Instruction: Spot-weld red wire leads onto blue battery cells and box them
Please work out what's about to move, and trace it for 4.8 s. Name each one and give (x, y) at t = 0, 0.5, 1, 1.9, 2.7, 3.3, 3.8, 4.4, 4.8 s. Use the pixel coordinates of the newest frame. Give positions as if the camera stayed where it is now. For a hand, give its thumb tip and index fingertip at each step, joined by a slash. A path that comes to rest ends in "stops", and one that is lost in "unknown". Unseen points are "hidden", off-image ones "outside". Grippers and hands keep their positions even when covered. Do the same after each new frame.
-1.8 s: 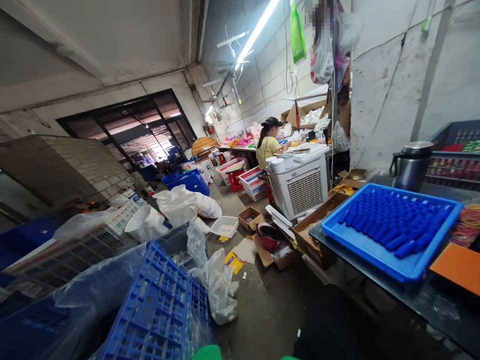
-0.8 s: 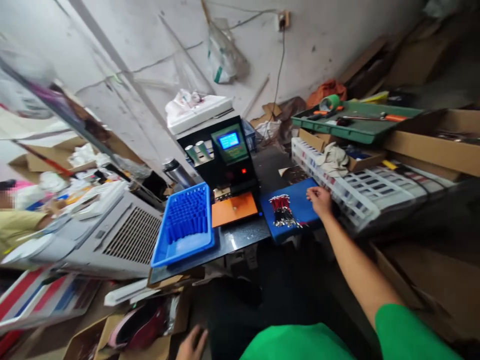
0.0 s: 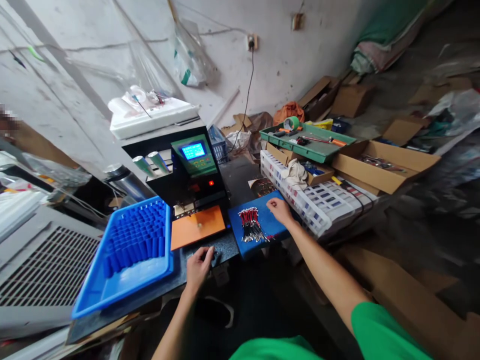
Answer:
red wire lead: hidden hidden hidden hidden (251, 201) (258, 201) (215, 241) (200, 254) (195, 277)
left hand: (214, 248)/(214, 254) (211, 251)/(213, 256) (211, 252)/(213, 256) (210, 251)/(212, 256) (209, 251)/(211, 255) (207, 255)/(210, 259) (205, 250)/(209, 243) (195, 264)/(198, 265) (195, 276)/(196, 281)
right hand: (267, 204)/(267, 206) (250, 210)/(251, 208) (251, 211)/(253, 208) (251, 209)/(253, 211) (252, 199)/(255, 201) (260, 194)/(263, 196) (224, 227)/(228, 227) (206, 249)/(207, 246) (193, 278)/(200, 275)

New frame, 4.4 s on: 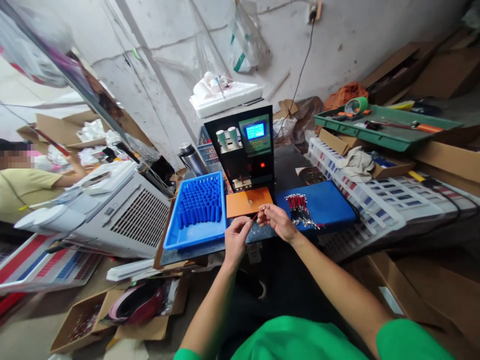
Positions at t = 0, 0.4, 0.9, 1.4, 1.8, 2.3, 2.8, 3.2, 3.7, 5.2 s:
red wire lead: (256, 215) (250, 232) (262, 225) (268, 231) (270, 239) (270, 242) (272, 241) (271, 237) (252, 217) (261, 213)
left hand: (252, 222)/(252, 224) (251, 231)/(250, 237) (221, 219)/(215, 216) (221, 214)/(206, 211) (214, 221)/(208, 215) (208, 220)/(209, 217) (209, 215)/(210, 211) (211, 210)/(210, 206) (230, 213)/(228, 215) (226, 213)/(226, 215)
right hand: (264, 211)/(261, 210) (250, 232)/(253, 233) (258, 225)/(260, 228) (263, 229)/(265, 233) (266, 238)/(268, 240) (268, 241)/(269, 242) (267, 238)/(269, 240) (266, 236)/(269, 239) (250, 216)/(250, 220) (257, 213)/(256, 216)

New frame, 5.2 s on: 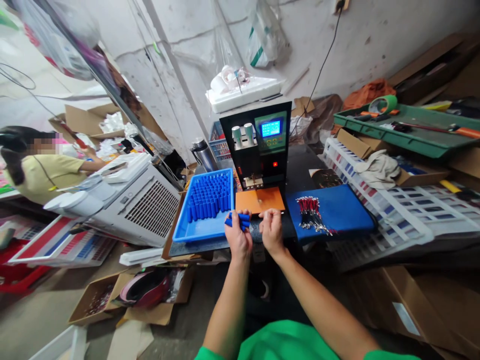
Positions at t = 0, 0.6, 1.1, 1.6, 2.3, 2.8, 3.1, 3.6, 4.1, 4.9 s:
red wire lead: (271, 213) (280, 219) (281, 220) (281, 221) (282, 223) (281, 221) (281, 213) (272, 195) (259, 187) (258, 188)
blue battery cell: (240, 223) (234, 186) (238, 186) (238, 188) (239, 188) (237, 192) (239, 191) (247, 195) (251, 193) (251, 194)
pair of blue battery cells: (239, 217) (232, 183) (237, 183) (237, 185) (237, 186) (233, 190) (235, 191) (239, 187) stops
left hand: (236, 210)/(235, 212) (240, 179)/(235, 182) (246, 182)/(239, 180) (248, 187)/(242, 182) (247, 186)/(240, 182) (244, 193)/(231, 189) (244, 192)/(238, 194) (254, 196)/(251, 193) (257, 195)/(257, 192) (256, 195)/(256, 191)
right hand: (267, 212)/(266, 215) (282, 216)/(280, 221) (282, 218)/(280, 223) (281, 219)/(279, 224) (280, 220)/(280, 226) (279, 215)/(279, 220) (279, 208)/(279, 213) (270, 193)/(272, 196) (260, 186)/(259, 189) (256, 186)/(256, 189)

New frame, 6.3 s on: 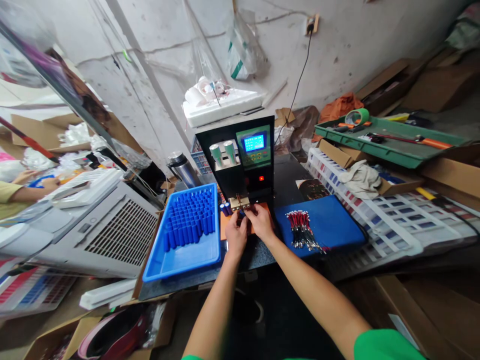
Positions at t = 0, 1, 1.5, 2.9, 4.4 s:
red wire lead: (246, 210) (248, 209) (252, 210) (249, 229) (255, 219)
left hand: (246, 216)/(245, 212) (248, 215)/(246, 210) (248, 217)/(246, 212) (245, 230)/(243, 225) (247, 222)/(247, 213)
right hand: (245, 209)/(245, 210) (248, 211)/(248, 210) (252, 211)/(252, 210) (251, 228)/(253, 228) (257, 217)/(259, 219)

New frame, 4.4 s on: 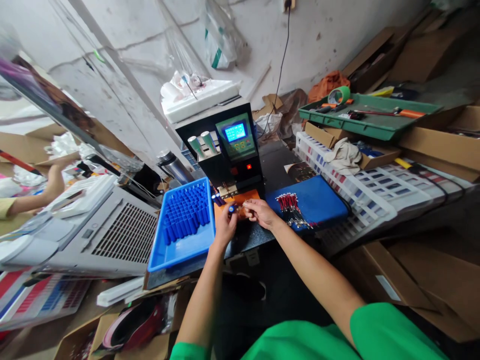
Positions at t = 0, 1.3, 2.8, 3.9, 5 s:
red wire lead: (242, 206) (236, 198) (236, 199) (237, 200) (239, 206)
right hand: (243, 203)/(247, 206) (232, 196)/(238, 200) (234, 198)/(237, 201) (236, 201)/(238, 203) (238, 210)/(238, 209)

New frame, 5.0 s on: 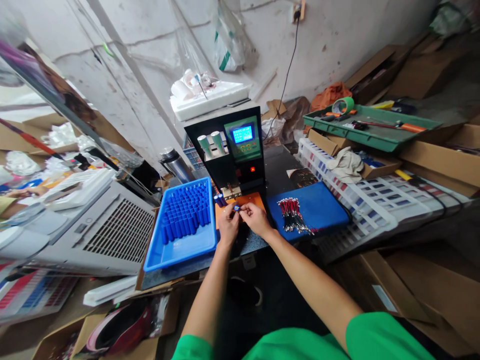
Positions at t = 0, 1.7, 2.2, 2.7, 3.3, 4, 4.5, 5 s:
red wire lead: (241, 208) hidden hidden hidden hidden hidden (281, 163) (300, 160)
blue battery cell: (235, 210) (234, 196) (233, 195) (233, 194) (233, 197) (231, 201) (274, 178) (296, 163)
open cardboard box with lid: (426, 282) (426, 282) (452, 292) (454, 296) outside (418, 95) (323, 124) (320, 122)
left hand: (237, 210)/(238, 203) (242, 197)/(235, 192) unknown
right hand: (241, 211)/(241, 211) (284, 241)/(280, 241) (442, 285)/(449, 295) (444, 282)/(447, 294) outside (456, 122)/(435, 139) (349, 128)/(347, 133) (347, 125)/(346, 130)

